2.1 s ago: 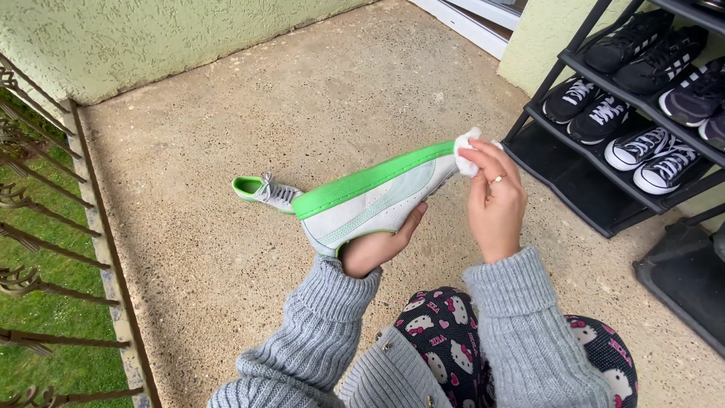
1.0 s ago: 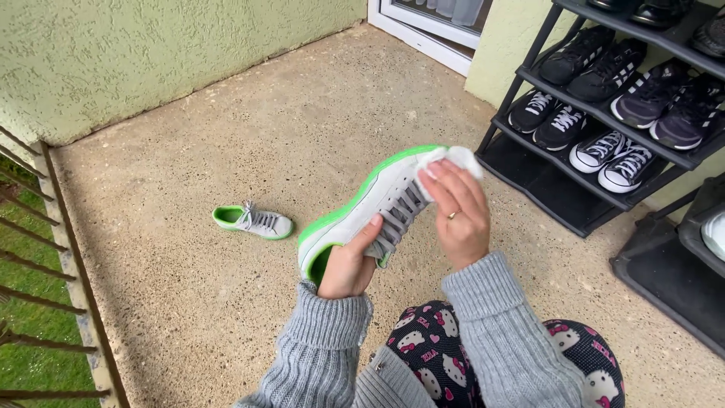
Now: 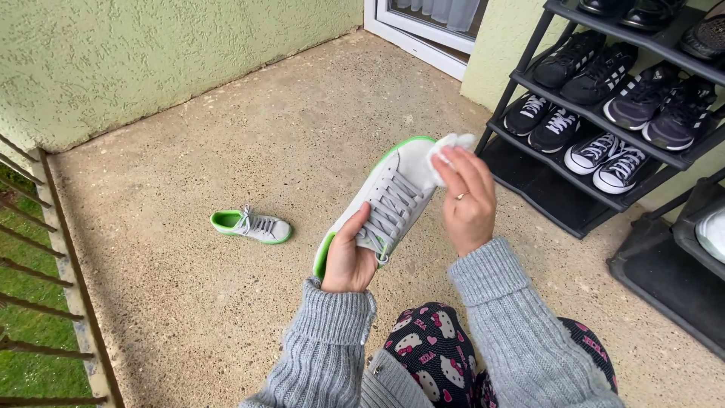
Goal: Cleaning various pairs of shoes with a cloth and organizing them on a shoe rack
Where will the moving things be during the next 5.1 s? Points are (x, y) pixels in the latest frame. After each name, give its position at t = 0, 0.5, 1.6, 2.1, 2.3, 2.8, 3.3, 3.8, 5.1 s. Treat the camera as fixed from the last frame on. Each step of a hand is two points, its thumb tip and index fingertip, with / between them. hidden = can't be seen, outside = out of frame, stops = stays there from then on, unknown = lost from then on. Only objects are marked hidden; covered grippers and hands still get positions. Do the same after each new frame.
light grey sneaker with green sole: (383, 204) (377, 205) (422, 189) (401, 199) (396, 197) (383, 170) (371, 170) (369, 158) (502, 225)
white cleaning wipe: (449, 154) (471, 151) (490, 143) (443, 169) (430, 186) (418, 228) (425, 248) (418, 221) (589, 297)
left hand: (366, 200)/(383, 192) (353, 202)/(371, 193) (415, 244)/(401, 214) (393, 205)/(400, 198) (389, 199)/(399, 191) (367, 177)/(385, 170) (349, 169)/(365, 159) (357, 172)/(377, 159) (482, 227)/(480, 220)
right hand: (447, 173)/(435, 159) (476, 166)/(470, 148) (464, 142)/(475, 130) (440, 172)/(446, 146) (423, 197)/(428, 167) (399, 246)/(403, 218) (412, 262)/(415, 241) (399, 242)/(398, 216) (552, 248)/(544, 249)

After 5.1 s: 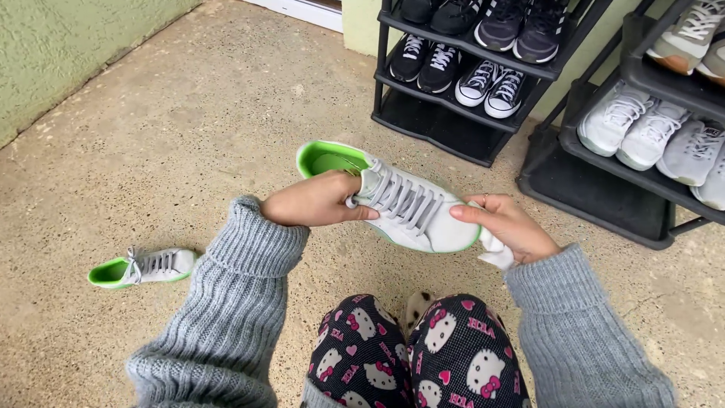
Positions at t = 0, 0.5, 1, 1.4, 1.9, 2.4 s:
light grey sneaker with green sole: (394, 202) (411, 158) (402, 129) (395, 115) stops
white cleaning wipe: (495, 249) (460, 212) (417, 177) (398, 157) (389, 160) (385, 146)
left hand: (369, 215)/(368, 204) (355, 197)/(359, 188) (351, 253)/(344, 226) (354, 277)/(346, 241) (367, 272)/(349, 250) (363, 277)/(348, 259)
right hand: (449, 210)/(446, 209) (436, 177)/(435, 184) (413, 149)/(410, 160) (399, 133)/(394, 141) (392, 133)/(383, 143) (393, 124)/(387, 126)

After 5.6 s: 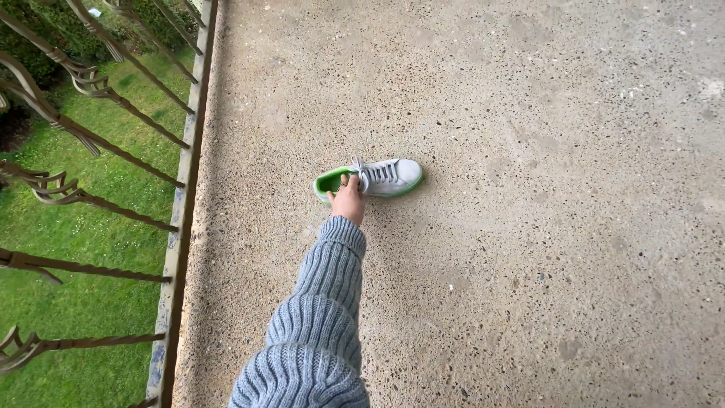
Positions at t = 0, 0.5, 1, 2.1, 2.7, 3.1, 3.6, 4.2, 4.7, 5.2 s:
light grey sneaker with green sole: (369, 180) (487, 189) outside outside outside outside hidden outside outside outside
left hand: (360, 194)/(361, 183) (461, 204)/(460, 199) outside outside unknown

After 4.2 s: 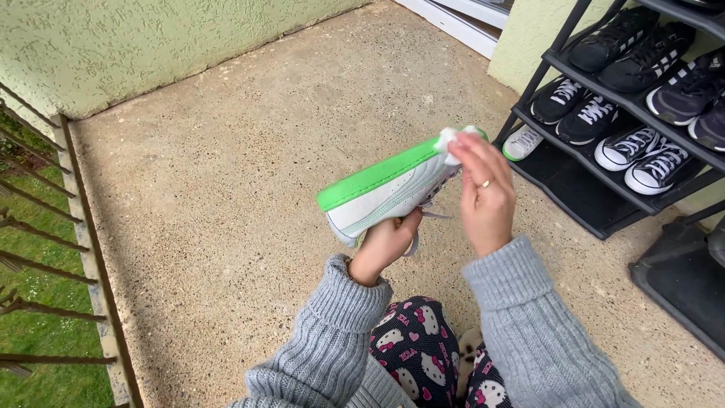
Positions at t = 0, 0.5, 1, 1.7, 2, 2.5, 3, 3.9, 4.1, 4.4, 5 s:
light grey sneaker with green sole: (391, 190) (396, 181) (393, 182) (408, 178) (420, 183) (446, 167) (444, 175) (410, 152) (404, 137) (395, 142) (407, 143)
white cleaning wipe: (452, 143) (419, 162) (491, 139) (533, 138) (476, 144) (498, 184) (487, 123) (442, 154) (405, 161) (438, 207) (412, 85)
left hand: (407, 211)/(404, 211) (407, 212)/(403, 223) (416, 202)/(411, 215) (403, 204)/(403, 191) (405, 194)/(410, 184) (405, 177)/(427, 182) (408, 179)/(428, 172) (369, 163)/(397, 147) (368, 158)/(396, 140) (361, 162)/(387, 143) (359, 156)/(385, 137)
right hand: (465, 163)/(454, 144) (429, 184)/(414, 172) (507, 155)/(501, 137) (553, 148)/(548, 129) (492, 163)/(479, 147) (482, 153)/(495, 143) (497, 137)/(497, 100) (457, 167)/(438, 146) (420, 174)/(400, 155) (416, 225)/(393, 212) (430, 91)/(409, 82)

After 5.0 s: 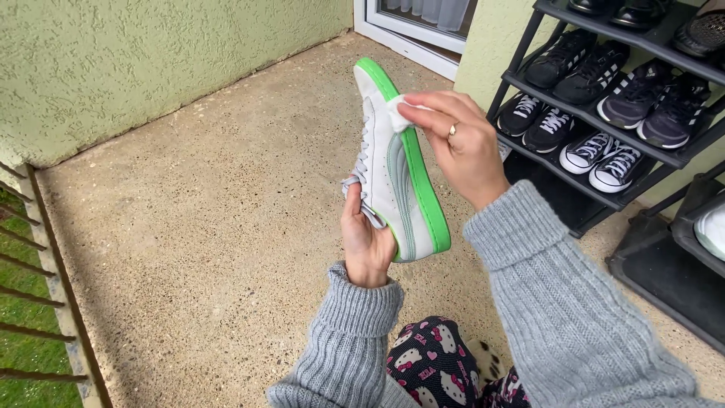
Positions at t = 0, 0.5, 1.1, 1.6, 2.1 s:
light grey sneaker with green sole: (397, 164) (375, 158) (438, 168) (452, 211) (506, 199)
white cleaning wipe: (401, 112) (423, 210) (550, 242) (546, 268) (558, 271)
left hand: (352, 180)/(376, 160) (342, 182)/(361, 163) (407, 167)/(405, 183) (440, 200)/(417, 208) (410, 176)/(419, 173)
right hand: (417, 117)/(398, 110) (442, 219)/(424, 216) (561, 188)/(514, 207) (518, 231)/(505, 238) (540, 233)/(532, 242)

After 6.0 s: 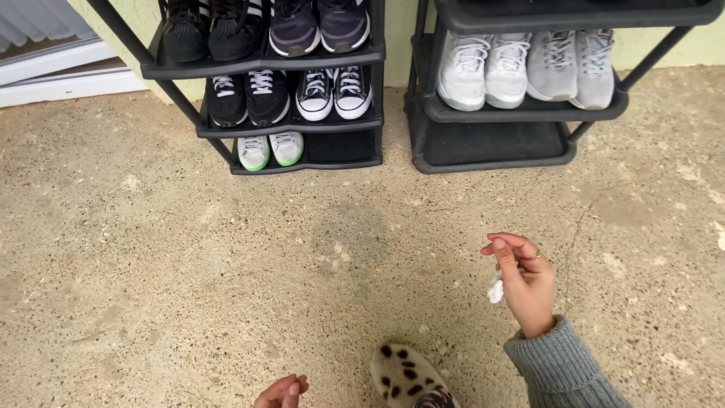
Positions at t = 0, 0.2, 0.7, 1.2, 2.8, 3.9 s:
white cleaning wipe: (496, 290) (538, 326) outside outside hidden outside
left hand: (296, 391)/(295, 380) (304, 403)/(302, 390) outside outside unknown
right hand: (496, 247)/(491, 240) (542, 275)/(534, 266) (701, 370)/(684, 357) outside outside outside

